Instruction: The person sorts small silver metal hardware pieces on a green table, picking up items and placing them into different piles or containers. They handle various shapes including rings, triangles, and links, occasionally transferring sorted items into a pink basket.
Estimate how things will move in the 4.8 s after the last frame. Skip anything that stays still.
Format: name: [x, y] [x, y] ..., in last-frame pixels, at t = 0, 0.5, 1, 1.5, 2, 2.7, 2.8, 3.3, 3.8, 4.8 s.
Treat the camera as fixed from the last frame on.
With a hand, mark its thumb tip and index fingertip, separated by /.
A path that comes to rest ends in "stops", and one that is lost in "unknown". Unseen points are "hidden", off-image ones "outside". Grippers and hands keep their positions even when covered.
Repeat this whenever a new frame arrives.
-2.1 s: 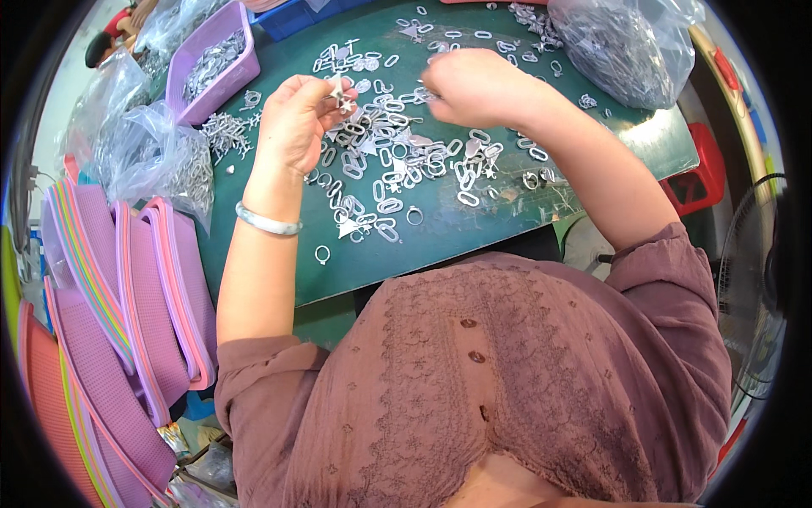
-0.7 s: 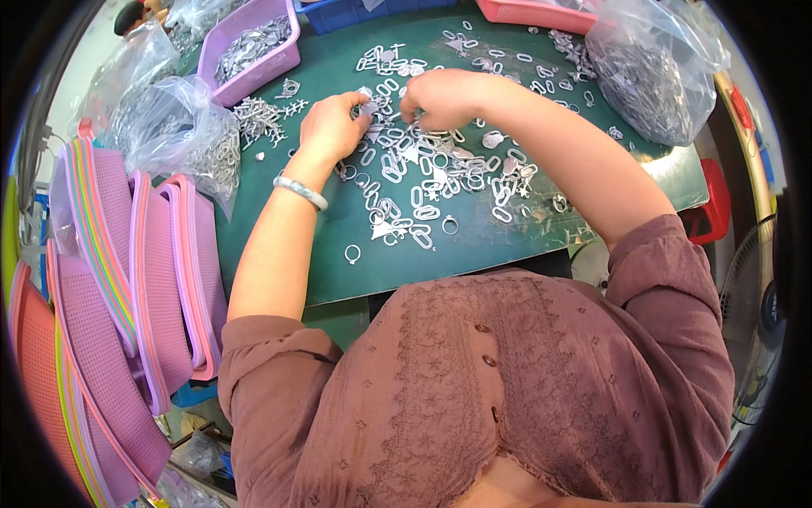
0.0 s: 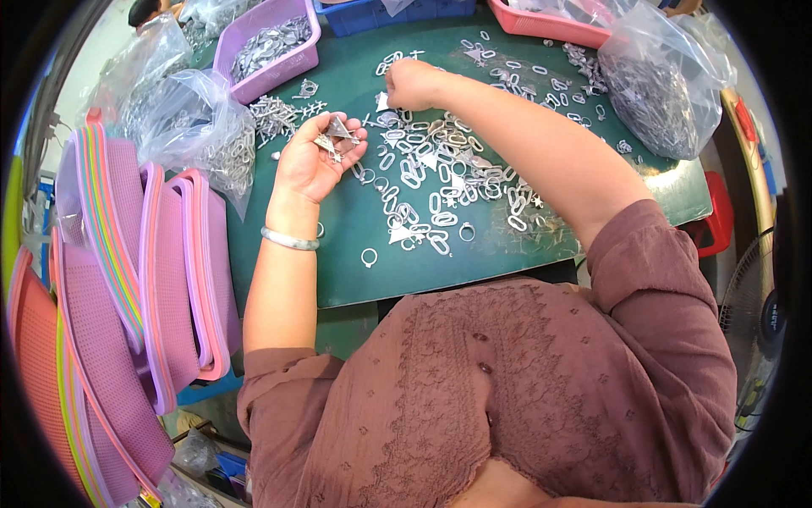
bunch of silver triangle charms: [334, 137] [347, 137] [360, 137] [374, 137] [374, 139] [374, 141] [374, 145] [393, 185] hidden hidden
bunch of silver triangle charms: hidden [430, 84] [448, 84] [466, 84] [486, 85] hidden hidden hidden [503, 122] [520, 138]
left hand: [327, 114]/[342, 117] [392, 144]/[377, 135] [379, 153]/[368, 135] [393, 148]/[385, 138] [425, 165]/[419, 160] [365, 123]/[374, 129] [361, 125]/[369, 132] [414, 155]/[414, 151] [454, 195]/[440, 174] [455, 198]/[446, 183]
right hand: [396, 99]/[398, 95] [414, 81]/[398, 70] [408, 137]/[404, 126] [415, 117]/[411, 111] [483, 78]/[468, 72] [495, 165]/[494, 158] [502, 157]/[507, 151] [474, 158]/[478, 145] [492, 138]/[490, 135] [516, 130]/[507, 123]

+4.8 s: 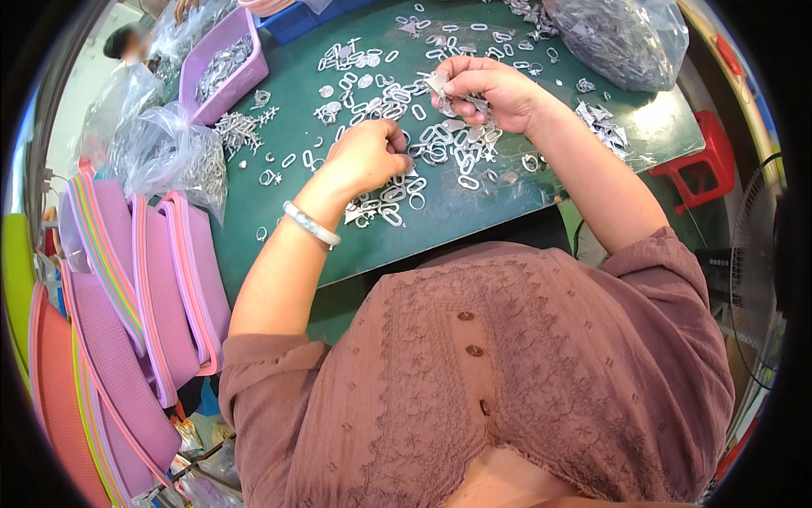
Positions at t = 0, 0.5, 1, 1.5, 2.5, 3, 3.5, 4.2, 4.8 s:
bunch of silver triangle charms: hidden hidden [301, 194] [306, 196] [316, 201] [344, 169] [375, 121] [440, 86] hidden
bunch of silver triangle charms: [454, 97] [461, 99] [442, 127] [439, 141] [434, 168] [409, 129] hidden hidden hidden
left hand: [406, 170]/[396, 158] [400, 136]/[385, 135] [305, 157]/[311, 154] [356, 225]/[354, 202] [325, 174]/[332, 174] [321, 130]/[362, 126] [324, 103]/[353, 83] [347, 44]/[365, 30] [296, 106]/[325, 85]
right hand: [448, 89]/[438, 85] [455, 90]/[450, 84] [402, 111]/[398, 110] [409, 193]/[406, 180] [388, 145]/[389, 152] [403, 102]/[396, 110] [388, 79]/[388, 77] [449, 53]/[448, 49] unknown

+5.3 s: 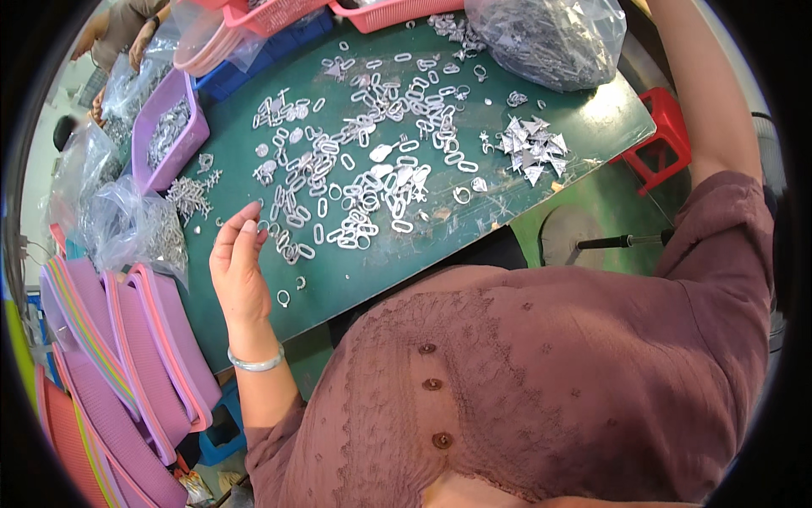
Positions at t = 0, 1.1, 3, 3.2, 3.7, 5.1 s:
bunch of flat silver oval pieces: hidden [373, 147] hidden [379, 184] hidden hidden
left hand: [249, 225]/[253, 206] [371, 158]/[364, 151] [402, 191]/[394, 177] [383, 192]/[375, 181] [333, 175]/[345, 182] [270, 192]/[280, 193]
right hand: outside [414, 162]/[409, 155] [429, 182]/[416, 172] [427, 180]/[424, 173] [459, 2]/outside [382, 132]/[378, 121]

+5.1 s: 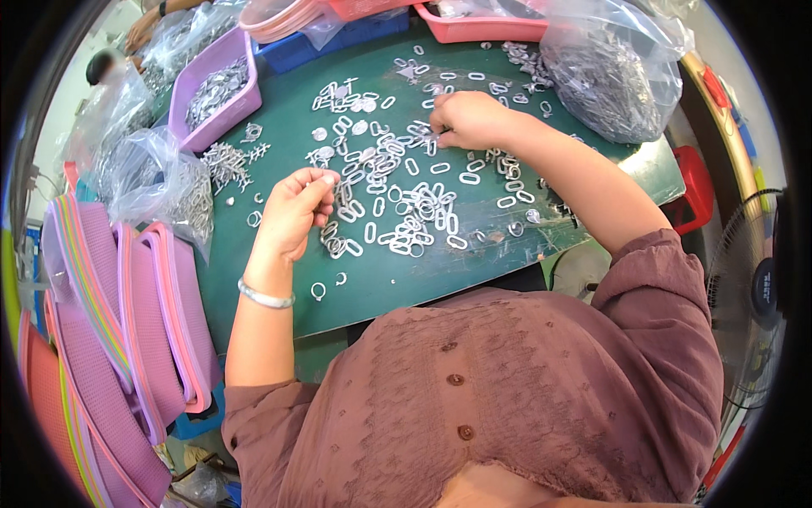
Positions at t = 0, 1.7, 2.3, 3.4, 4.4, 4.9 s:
bunch of flat silver oval pieces: hidden [358, 162] [327, 173] hidden hidden hidden
flat silver leaf-shaped piece: hidden hidden hidden hidden [436, 88] [410, 107]
left hand: [327, 178]/[336, 181] [353, 142]/[370, 138] [325, 148]/[338, 148] [254, 147]/[266, 135] [312, 217]/[308, 200] [311, 211]/[310, 196]
right hand: [446, 144]/[444, 132] [417, 132]/[406, 131] [414, 76]/[415, 71] outside [433, 99]/[440, 84] [421, 101]/[446, 88]

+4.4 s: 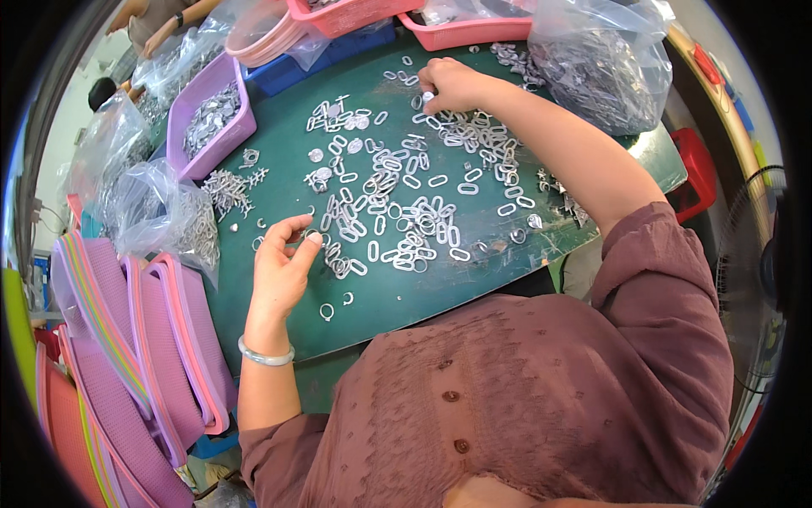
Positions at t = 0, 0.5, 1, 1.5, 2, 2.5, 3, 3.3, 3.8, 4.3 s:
flat silver leaf-shaped piece: [428, 98] [402, 121] [367, 156] [346, 187] [258, 155] hidden hidden hidden hidden hidden
bunch of round silver discs: [358, 122] [358, 122] [358, 122] [358, 122] [358, 122] [358, 122] [358, 122] [356, 123] [350, 121] [371, 104]
left hand: [315, 239]/[309, 222] [313, 233]/[311, 218] [329, 216]/[329, 198] [348, 199]/[348, 195] [266, 168]/[274, 174] [310, 147]/[301, 139] [304, 144]/[301, 138] [323, 171]/[319, 160] [317, 146]/[312, 144] [342, 118]/[332, 112]
right hand: [426, 109]/[431, 93] [413, 113]/[437, 98] [365, 148]/[373, 150] [347, 179]/[352, 183] [366, 169]/[371, 171] [362, 148]/[361, 138] [367, 103]/[362, 97] [366, 130]/[366, 114] [356, 132]/[354, 117] [372, 109]/[380, 100]

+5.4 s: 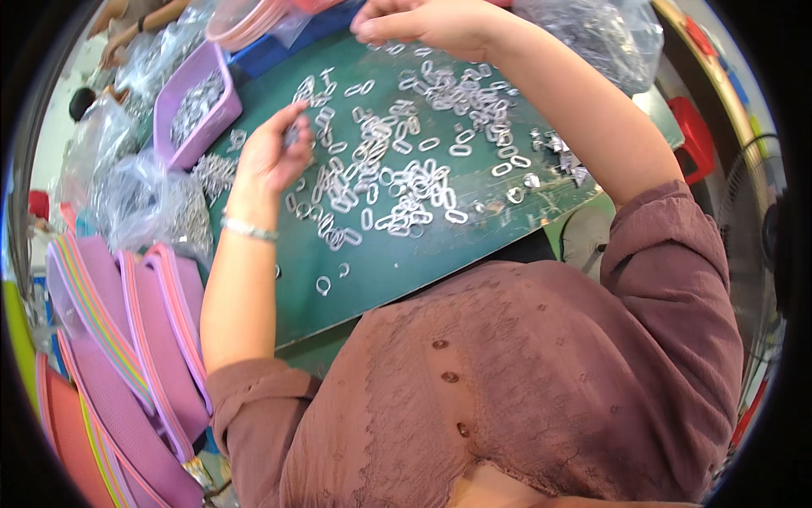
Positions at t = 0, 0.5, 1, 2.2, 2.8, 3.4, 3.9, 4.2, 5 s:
left hand: [293, 109]/[305, 109] [295, 119]/[303, 122] [316, 71]/[331, 81] [376, 70]/[373, 67] [319, 193]/[316, 178] [311, 232]/[301, 217] [305, 250]/[291, 234] [301, 257]/[288, 241] [282, 251]/[270, 233]
right hand: [362, 35]/[362, 40] [546, 40]/[539, 41] [578, 87]/[570, 86] [512, 65]/[503, 54] [490, 41]/[477, 33] [449, 83]/[435, 84] [385, 45]/[381, 38] [386, 85]/[385, 82] [336, 83]/[333, 77]

